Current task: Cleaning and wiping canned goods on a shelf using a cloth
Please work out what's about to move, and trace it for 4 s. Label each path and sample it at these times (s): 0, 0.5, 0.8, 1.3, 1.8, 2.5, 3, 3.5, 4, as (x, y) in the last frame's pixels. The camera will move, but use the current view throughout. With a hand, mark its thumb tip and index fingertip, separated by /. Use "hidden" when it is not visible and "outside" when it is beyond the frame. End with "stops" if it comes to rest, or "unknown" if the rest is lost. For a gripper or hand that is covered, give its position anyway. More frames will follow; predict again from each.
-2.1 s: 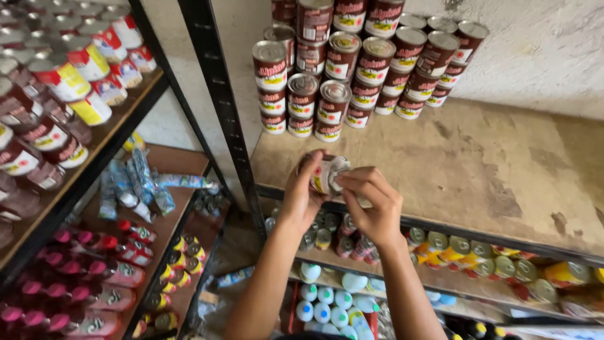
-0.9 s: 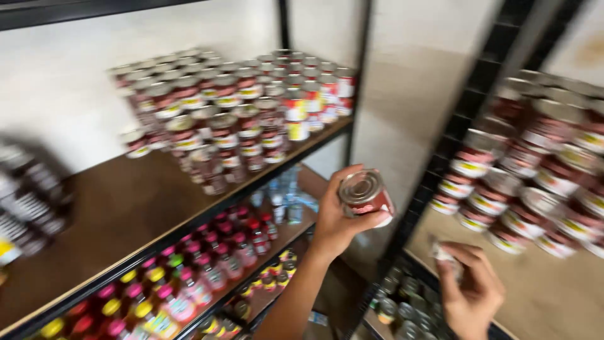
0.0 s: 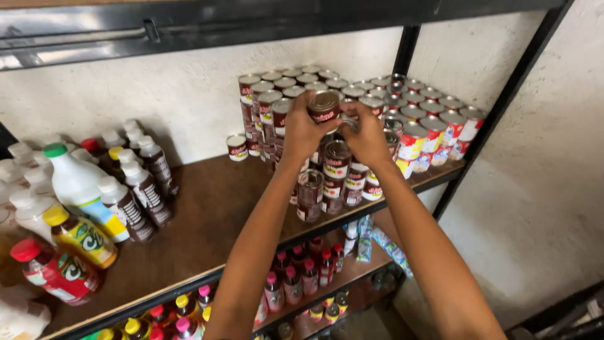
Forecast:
small white cloth: (350, 122) (344, 127) (358, 136) (432, 230) outside outside outside outside outside
brown Alpine milk can: (325, 109) (321, 116) (325, 121) (336, 126) hidden hidden hidden hidden hidden
left hand: (340, 123)/(313, 93) (335, 128)/(311, 101) (336, 134)/(314, 109) (409, 208)/(407, 200) outside outside outside outside outside
right hand: (342, 125)/(340, 107) (341, 131)/(337, 119) (353, 139)/(349, 127) (416, 229)/(418, 207) outside outside outside outside outside

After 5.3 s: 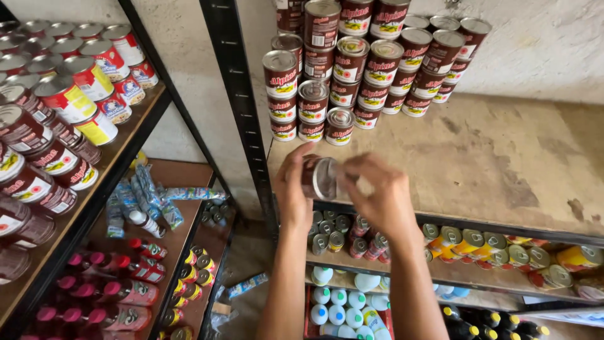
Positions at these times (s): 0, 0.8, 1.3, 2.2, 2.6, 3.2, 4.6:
small white cloth: (340, 179) (323, 177) (316, 185) (326, 181) (330, 170) (321, 194) (344, 155)
brown Alpine milk can: (319, 178) (312, 178) (297, 170) (316, 188) (314, 189) (308, 181) (329, 156)
left hand: (301, 155)/(311, 144) (295, 154)/(306, 149) (275, 155)/(294, 151) (310, 178)/(321, 160) (313, 175)/(314, 158) (299, 170)/(309, 159) (317, 133)/(324, 133)
right hand: (339, 177)/(339, 172) (322, 169)/(318, 166) (322, 191)/(319, 188) (326, 183)/(329, 189) (334, 172)/(327, 167) (328, 197)/(321, 195) (352, 150)/(348, 147)

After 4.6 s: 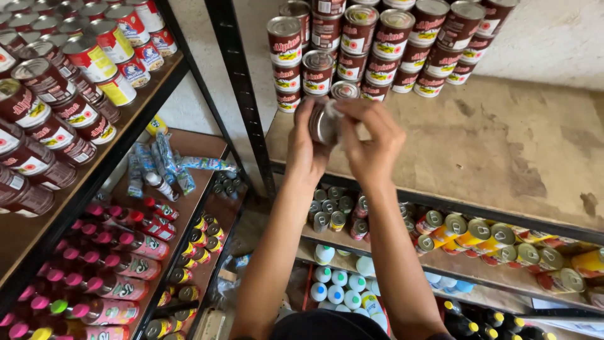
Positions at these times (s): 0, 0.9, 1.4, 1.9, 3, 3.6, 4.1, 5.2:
small white cloth: (331, 117) (379, 149) (383, 164) (286, 170) outside hidden hidden (275, 125)
brown Alpine milk can: (324, 123) (362, 145) (353, 173) (232, 207) outside outside outside outside
left hand: (313, 98)/(322, 101) (339, 109)/(339, 113) (345, 144)/(315, 137) (259, 191)/(225, 161) (7, 203)/outside outside outside (218, 141)/(211, 128)
right hand: (341, 113)/(335, 108) (385, 151)/(380, 153) (383, 165)/(393, 149) (291, 171)/(294, 159) outside outside outside (261, 127)/(257, 107)

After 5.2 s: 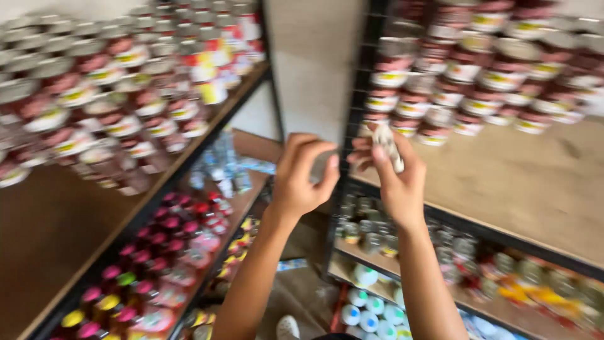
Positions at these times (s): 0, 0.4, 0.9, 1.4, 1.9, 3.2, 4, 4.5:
small white cloth: (386, 146) (462, 89) (482, 64) (450, 129) (404, 161) (400, 146) (438, 149) (418, 175)
brown Alpine milk can: (394, 61) (390, 57) (404, 51) (421, 146) (376, 158) (387, 140) (413, 155) (396, 172)
left hand: (334, 157)/(332, 143) (409, 70)/(367, 45) (414, 67)/(394, 28) (428, 157)/(404, 126) (360, 147)/(365, 139) (366, 112)/(379, 116) (396, 123)/(406, 136) (382, 149)/(390, 156)
right hand: (372, 147)/(369, 126) (452, 93)/(460, 77) (463, 66)/(472, 53) (452, 136)/(452, 129) (400, 174)/(399, 173) (400, 160)/(402, 161) (438, 140)/(431, 131) (431, 191)/(417, 190)

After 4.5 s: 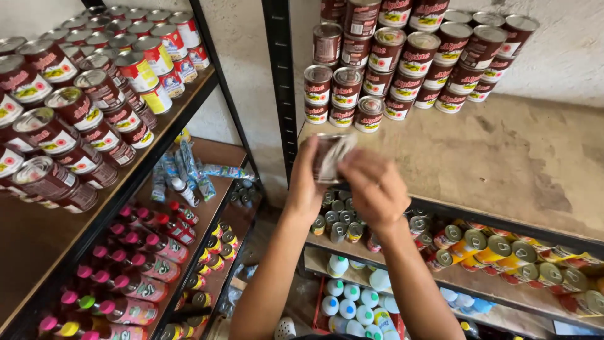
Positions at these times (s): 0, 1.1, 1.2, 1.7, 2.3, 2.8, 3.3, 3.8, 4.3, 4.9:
small white cloth: (336, 156) (308, 151) (305, 164) (295, 174) (325, 159) (332, 142) (321, 174) (335, 175) (315, 182) (378, 176)
brown Alpine milk can: (329, 158) (296, 154) (294, 155) (298, 157) (302, 148) (320, 140) (326, 134) (318, 155) (325, 152) (336, 170)
left hand: (312, 137)/(323, 143) (285, 142)/(307, 128) (276, 130)/(308, 126) (283, 143)/(312, 142) (290, 146)/(307, 137) (321, 121)/(319, 103) (323, 118)/(315, 109) (326, 139)/(306, 128) (319, 134)/(323, 134) (336, 163)/(304, 140)
right hand: (348, 168)/(337, 169) (297, 195)/(303, 126) (293, 214)/(299, 145) (305, 205)/(296, 160) (334, 151)/(323, 150) (340, 137)/(337, 128) (327, 164)/(326, 164) (348, 166)/(346, 168) (324, 187)/(324, 187) (380, 172)/(390, 152)

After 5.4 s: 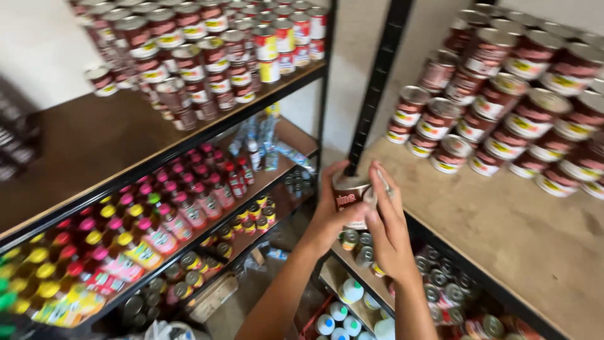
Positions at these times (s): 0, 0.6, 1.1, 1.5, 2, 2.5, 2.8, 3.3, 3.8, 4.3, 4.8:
small white cloth: (376, 192) (232, 128) (180, 83) (188, 95) (211, 109) (255, 131) (261, 133) (341, 165) (473, 191) (471, 197) (482, 203)
brown Alpine milk can: (352, 199) (194, 102) (144, 67) (148, 62) (153, 64) (154, 65) (150, 61) (155, 55) hidden hidden hidden
brown Alpine milk can: (489, 52) (489, 52) (489, 52) (489, 52) (489, 52) (489, 52) (489, 52) (489, 52) (489, 52) (491, 53) (425, 172)
left hand: (365, 207)/(348, 166) (223, 119)/(191, 91) (174, 77)/(144, 61) (180, 72)/(147, 62) (185, 88)/(148, 69) (185, 88)/(149, 73) (181, 87)/(148, 75) (281, 121)/(275, 111) (477, 91)/(465, 71) (502, 69)/(480, 29) (434, 189)/(421, 151)
right hand: (369, 211)/(371, 171) (223, 128)/(222, 91) (184, 85)/(171, 61) (192, 95)/(178, 73) (212, 107)/(202, 85) (256, 131)/(251, 106) (261, 126)/(259, 109) (332, 156)/(338, 152) (460, 177)/(464, 174) (462, 182)/(464, 182) (514, 218)/(510, 194)

